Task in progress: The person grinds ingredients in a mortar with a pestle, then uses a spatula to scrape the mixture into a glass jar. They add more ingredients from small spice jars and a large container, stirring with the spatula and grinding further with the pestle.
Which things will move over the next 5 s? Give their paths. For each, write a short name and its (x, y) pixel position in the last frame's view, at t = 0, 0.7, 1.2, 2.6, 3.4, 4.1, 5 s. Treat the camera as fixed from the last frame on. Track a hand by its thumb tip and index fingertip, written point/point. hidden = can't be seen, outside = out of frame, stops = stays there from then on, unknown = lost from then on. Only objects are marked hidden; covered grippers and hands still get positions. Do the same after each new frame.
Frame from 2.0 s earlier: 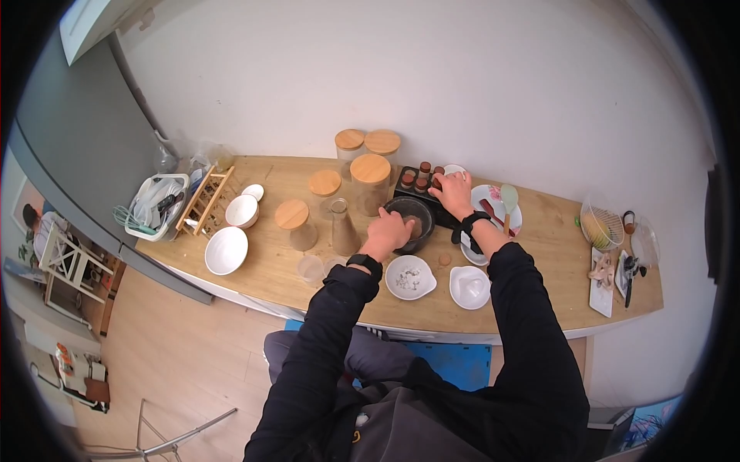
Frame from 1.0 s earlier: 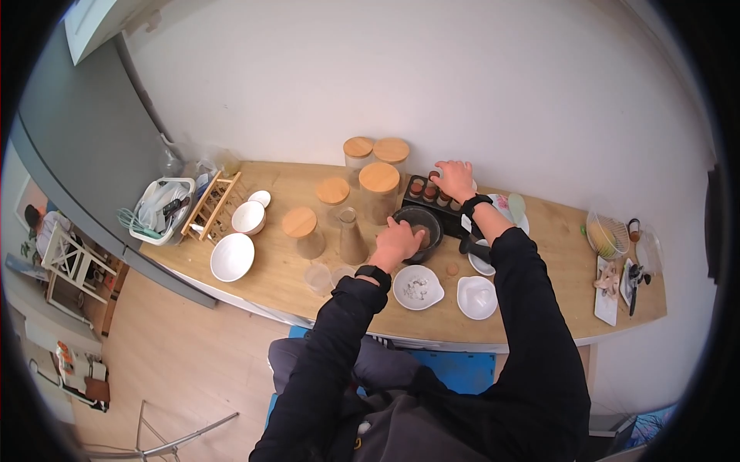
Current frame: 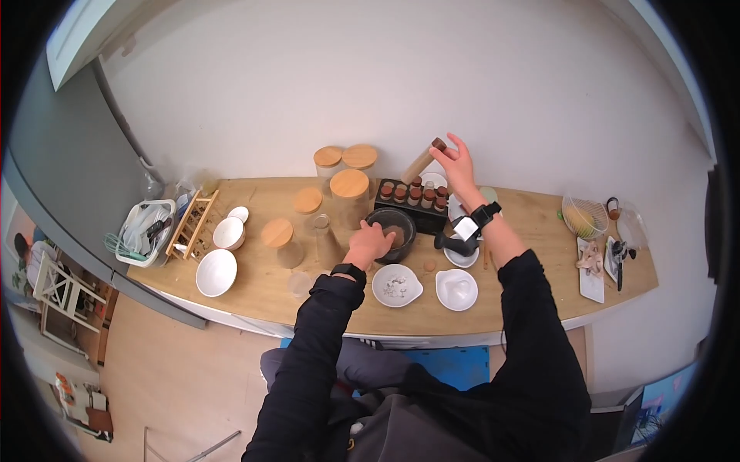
glass spice tube: (421, 163) (423, 251) (409, 233) (411, 238) (406, 231) (405, 218) (396, 213)
brown spice tube cap: (438, 144) (403, 220) hidden (399, 219) hidden hidden hidden
left hand: (393, 233)/(374, 227) (416, 219)/(406, 218) (399, 210)/(389, 218) (407, 222)/(405, 211) (371, 215)/(373, 234) (381, 219)/(374, 232) (381, 219)/(374, 231)
right hand: (438, 146)/(440, 138) (399, 241)/(396, 235) (402, 242)/(408, 234) (401, 248)/(407, 245) (410, 238)/(414, 229) (404, 219)/(408, 203) (397, 216)/(400, 181)

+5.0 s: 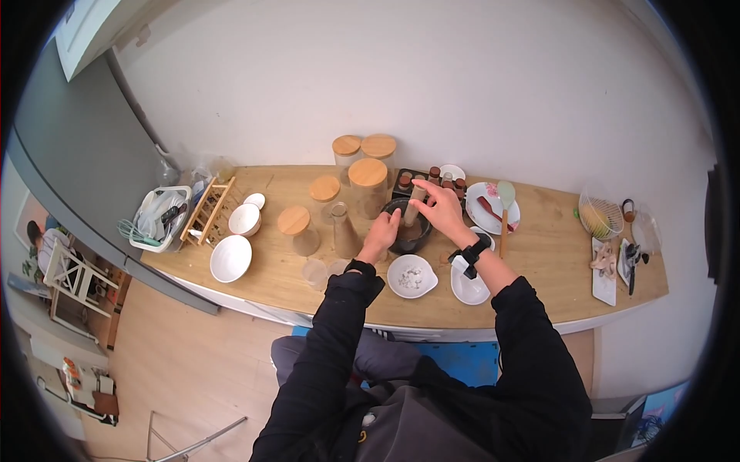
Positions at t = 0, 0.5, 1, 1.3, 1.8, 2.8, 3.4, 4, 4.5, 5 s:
left hand: (398, 208)/(391, 221) (398, 209)/(392, 222) (398, 210)/(391, 222) (385, 206)/(386, 207) (396, 211)/(395, 190) (397, 217)/(399, 196) (393, 218)/(396, 198) (391, 217)/(387, 193) (399, 215)/(394, 193) (397, 209)/(398, 195)
right hand: (415, 207)/(419, 171) (413, 204)/(426, 185) (414, 208)/(426, 188) (415, 208)/(425, 189) (411, 203)/(418, 186) (415, 198)/(420, 182) (417, 201)/(423, 183) (420, 197)/(429, 179) (421, 197)/(429, 178) (426, 197)/(435, 179)

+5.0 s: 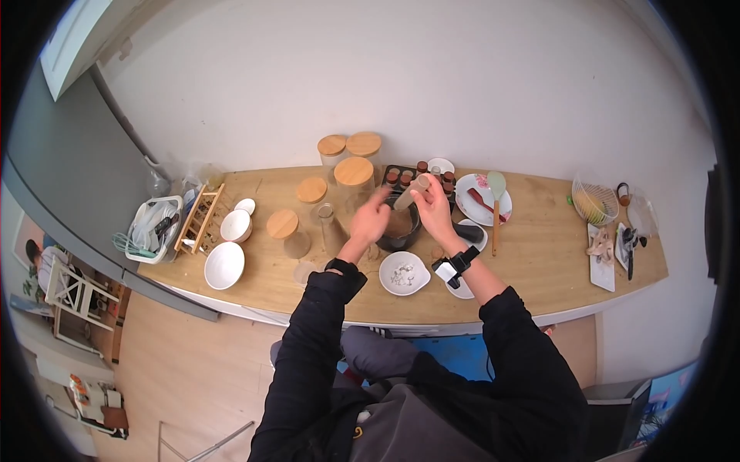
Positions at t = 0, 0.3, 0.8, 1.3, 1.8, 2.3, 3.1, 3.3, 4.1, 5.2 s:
glass spice tube: (412, 193) (415, 189) (411, 195) (425, 194) (420, 202) (419, 196) (413, 201) (410, 205) (406, 219) (411, 221)
left hand: (385, 207)/(385, 193) (372, 203)/(377, 198) (385, 203)/(391, 196) (383, 195)/(377, 192) (381, 202)/(376, 198) (389, 195)/(392, 202) (383, 195)/(388, 213) (381, 196)/(388, 210) (388, 196)/(389, 189) (396, 192)/(398, 195)
right hand: (413, 193)/(421, 174) (416, 191)/(426, 172) (410, 199)/(418, 179) (435, 192)/(442, 181) (422, 204)/(430, 187) (433, 195)/(437, 186) (426, 202)/(428, 183) (423, 206)/(429, 194) (402, 230)/(410, 223) (409, 231)/(415, 223)

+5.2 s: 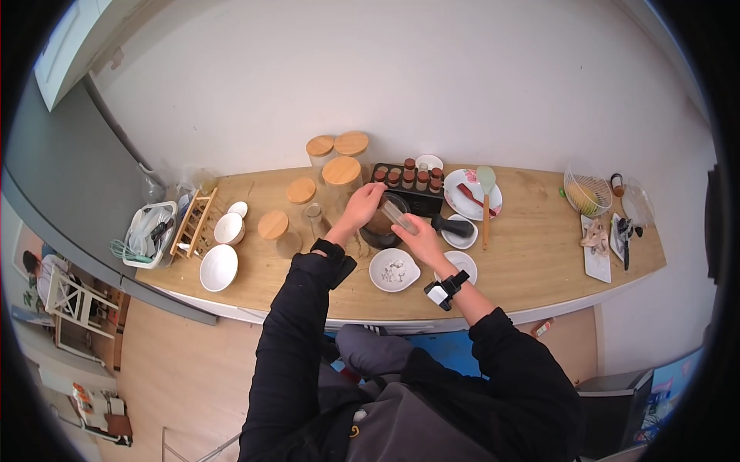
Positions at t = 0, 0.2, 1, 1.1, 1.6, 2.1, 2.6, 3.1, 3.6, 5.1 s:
glass spice tube: (398, 217) (400, 216) (407, 233) (408, 227) (399, 147) (391, 155) (395, 166) (395, 165) hidden (396, 168)
glass spice tube: (379, 178) (379, 178) (379, 178) (379, 178) (379, 178) (379, 178) (379, 178) (379, 178) (379, 178) (419, 201)
brown spice tube cap: (382, 201) (386, 199) (401, 200) (402, 200) (400, 127) (388, 142) (393, 159) (393, 159) hidden (396, 161)
brown spice tube cap: (379, 174) (379, 174) (379, 174) (379, 174) (379, 174) (379, 174) (379, 174) (379, 174) (380, 173) (415, 173)
left hand: (382, 190)/(385, 192) (386, 191)/(387, 191) (399, 200)/(394, 206) (388, 194)/(385, 199) (371, 219)/(362, 215) (369, 210)/(360, 214) (372, 214)/(361, 215) (374, 218)/(362, 212) (375, 218)/(361, 210) (377, 202)/(371, 198)
right hand: (395, 228)/(402, 219) (396, 226)/(403, 219) (392, 221)/(394, 225) (396, 207)/(399, 212) (390, 137)/(402, 133) (386, 154)/(389, 140) (392, 168)/(395, 162) (393, 170)/(398, 162) (380, 171)/(387, 162) (424, 166)/(404, 186)

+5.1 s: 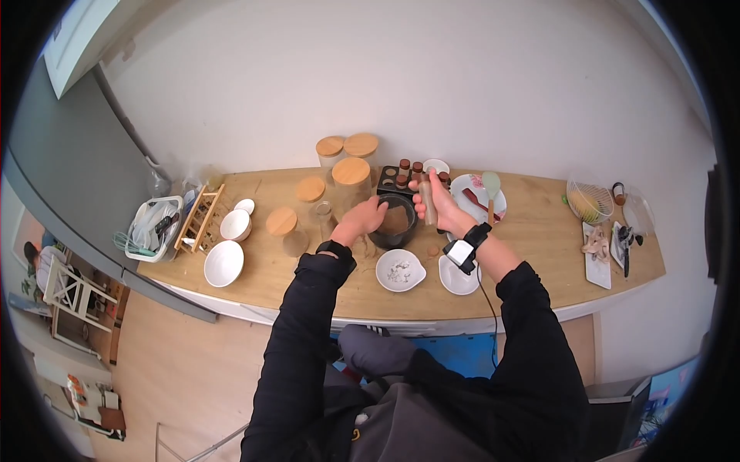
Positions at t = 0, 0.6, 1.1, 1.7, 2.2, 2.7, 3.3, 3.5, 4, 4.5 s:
glass spice tube: (428, 202) (410, 234) (407, 236) (416, 230) (420, 217) (414, 214) (410, 215) (403, 211) (398, 202) (398, 199)
brown spice tube cap: (424, 176) hidden hidden hidden (415, 202) hidden hidden hidden hidden hidden
left hand: (386, 203)/(380, 199) (413, 208)/(404, 214) (413, 203)/(399, 220) (417, 214)/(418, 206) (417, 207)/(422, 196) (413, 196)/(403, 202) (372, 197)/(376, 214) (371, 202)/(374, 220) (373, 211)/(377, 224) (373, 213)/(375, 222)
right hand: (433, 168)/(413, 188) (400, 244)/(406, 245) (402, 244)/(402, 224) (408, 239)/(410, 222) (412, 222)/(418, 210) (409, 220)/(415, 206) (408, 220)/(417, 208) (402, 218)/(404, 205) (398, 206)/(407, 194) (392, 201)/(404, 193)

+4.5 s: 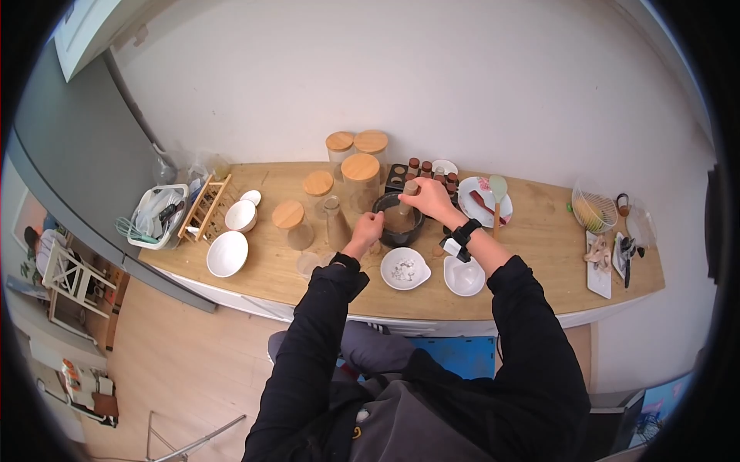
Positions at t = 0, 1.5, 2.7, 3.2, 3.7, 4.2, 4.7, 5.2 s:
glass spice tube: (407, 198) (409, 194) (412, 190) (418, 184) (416, 197) (412, 200) (413, 205) (416, 207)
left hand: (381, 210)/(383, 220) (403, 190)/(409, 173) (385, 180)/(388, 172) (376, 186)/(377, 188) (391, 189)/(392, 191) (388, 189)/(389, 206) (394, 196)/(396, 189) (400, 187)/(398, 179)
right hand: (401, 199)/(414, 191) (404, 194)/(412, 182) (404, 188)/(415, 183) (411, 185)/(424, 184) (429, 182)/(429, 196) (418, 198)/(419, 193) (424, 197)/(417, 212) (427, 200)/(420, 212)

